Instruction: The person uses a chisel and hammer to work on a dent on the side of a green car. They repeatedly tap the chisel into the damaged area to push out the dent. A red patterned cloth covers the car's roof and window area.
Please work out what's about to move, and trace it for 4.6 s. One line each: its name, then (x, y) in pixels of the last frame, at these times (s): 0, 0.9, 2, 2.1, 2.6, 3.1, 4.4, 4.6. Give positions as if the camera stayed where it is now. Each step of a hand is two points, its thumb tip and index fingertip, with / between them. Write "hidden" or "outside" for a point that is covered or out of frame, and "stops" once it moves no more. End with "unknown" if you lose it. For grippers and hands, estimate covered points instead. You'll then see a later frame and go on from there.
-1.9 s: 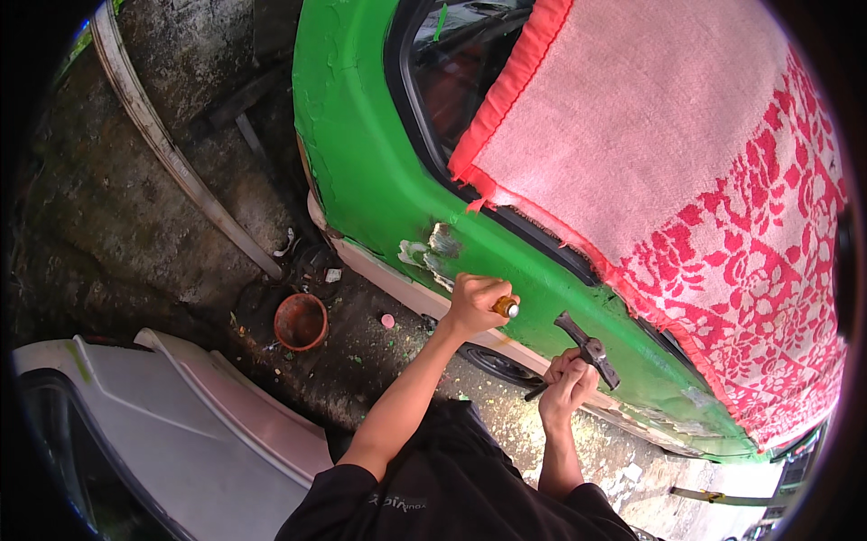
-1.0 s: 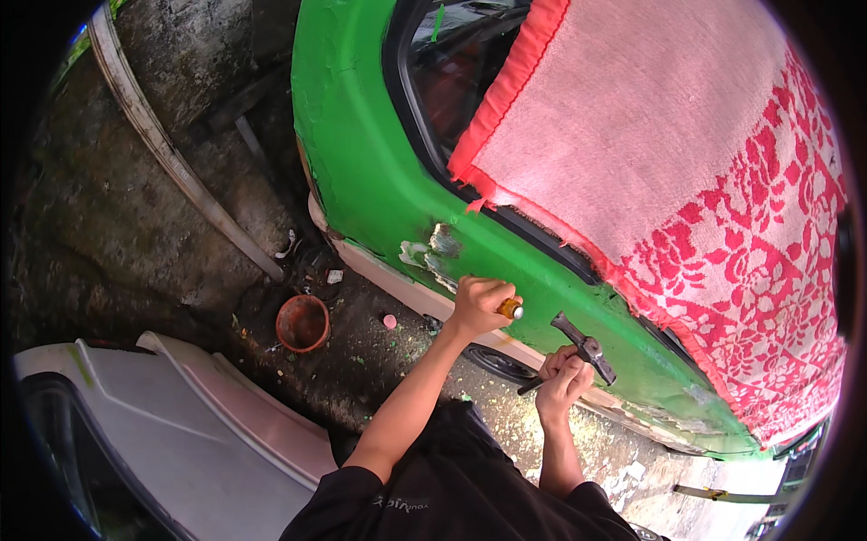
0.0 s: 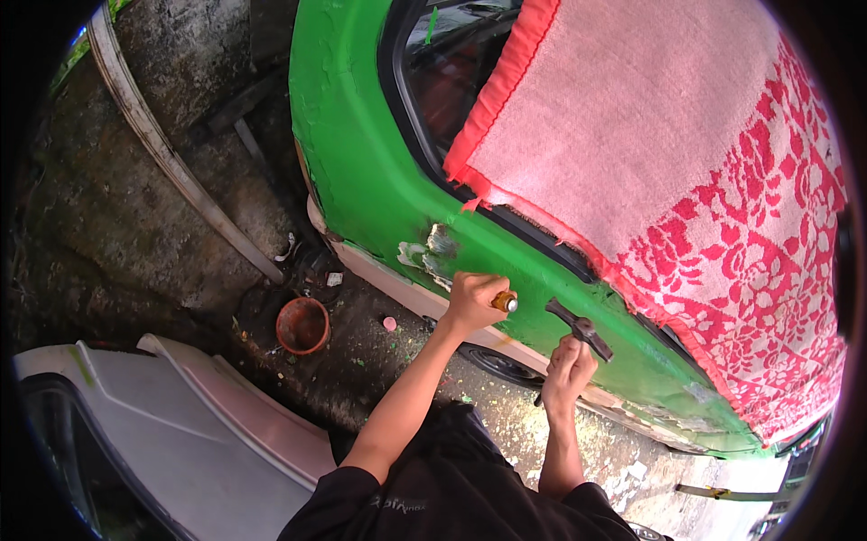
chisel with amber handle: (499, 299) (500, 300) (401, 340) (398, 338) (381, 328) (391, 306) (369, 298) (363, 293)
metal hammer with black handle: (578, 335) (571, 335) (566, 352) (566, 351) (569, 353) (554, 350) (545, 343) (544, 342)
left hand: (508, 289)/(493, 296) (508, 290)/(494, 297) (419, 312)/(409, 334) (412, 310)/(404, 332) (392, 301)/(389, 322) (408, 281)/(400, 304) (386, 278)/(381, 297) (381, 272)/(375, 291)
right hand: (570, 336)/(558, 352) (565, 334)/(554, 352) (563, 353)/(551, 372) (564, 353)/(551, 372) (565, 355)/(551, 371) (551, 353)/(538, 369) unknown

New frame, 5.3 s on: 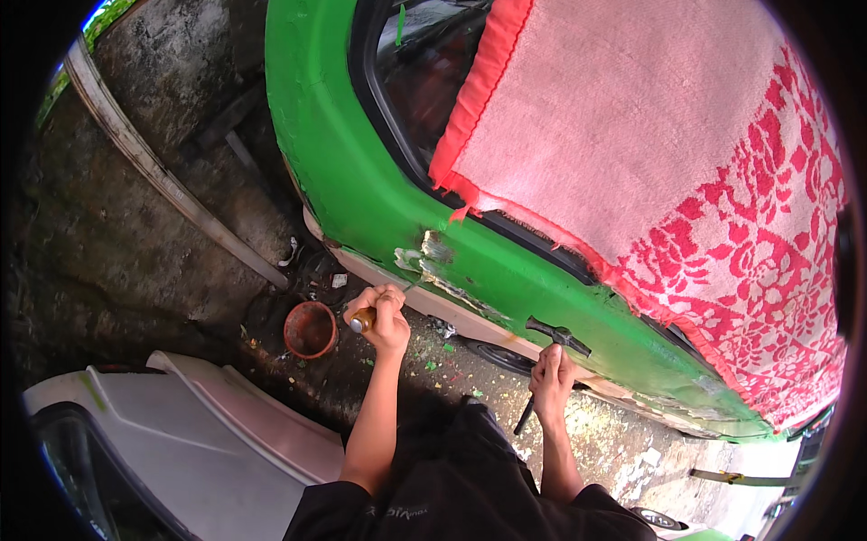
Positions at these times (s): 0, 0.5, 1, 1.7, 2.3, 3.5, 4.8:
chisel with amber handle: (368, 315) (376, 325) (410, 321) (472, 335) (478, 333) (486, 325) (499, 318)
metal hammer with black handle: (558, 344) (548, 341) (541, 348) (544, 398) (552, 399) (534, 362) (541, 355)
left hand: (387, 292)/(383, 312) (393, 306)/(389, 323) (433, 306)/(415, 317) (487, 315)/(467, 328) (491, 310)/(469, 326) (495, 304)/(476, 322) (506, 297)/(492, 311)
right hand: (556, 345)/(540, 365) (546, 344)/(533, 363) (540, 350)/(527, 370) (524, 399)/(525, 408) (529, 389)/(527, 395) (531, 376)/(525, 383) (546, 360)/(537, 369)

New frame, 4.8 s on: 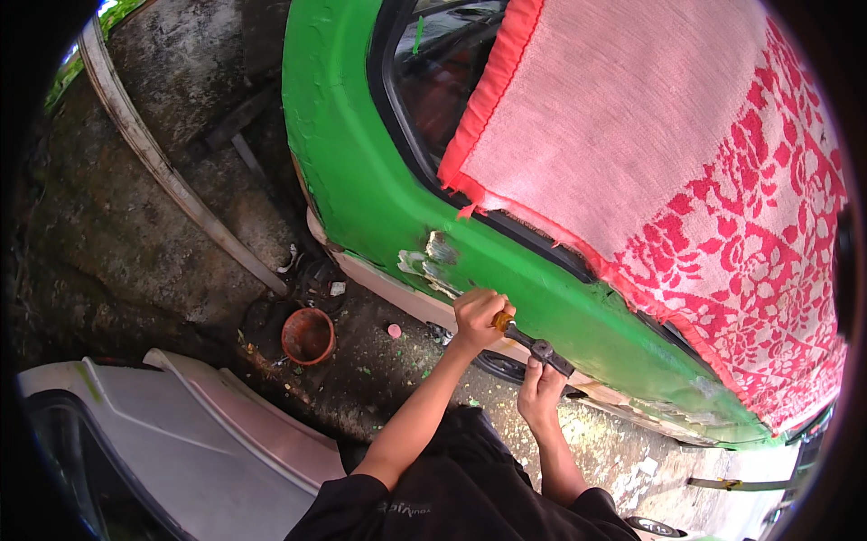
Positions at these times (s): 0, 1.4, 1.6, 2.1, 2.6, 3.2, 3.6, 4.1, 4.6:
chisel with amber handle: (499, 319) (433, 366) (460, 357) (480, 353) (488, 346) (487, 351) (480, 342) (485, 333) (484, 321)
metal hammer with black handle: (540, 354) (551, 366) (547, 366) (534, 388) (534, 396) (543, 402) (542, 403) (545, 395) (542, 377)
left hand: (506, 298)/(492, 312) (450, 357)/(435, 360) (478, 349)/(463, 351) (498, 346)/(477, 343) (497, 344)/(484, 339) (494, 348)/(485, 342) (491, 341)/(477, 337) (495, 334)/(480, 329) (493, 323)/(480, 321)
right hand: (545, 358)/(536, 369) (545, 370)/(531, 373) (551, 368)/(530, 371) (522, 393)/(518, 402) (523, 398)/(519, 404) (530, 404)/(529, 413) (524, 398)/(522, 403) (524, 389)/(523, 396) (527, 379)/(525, 383)

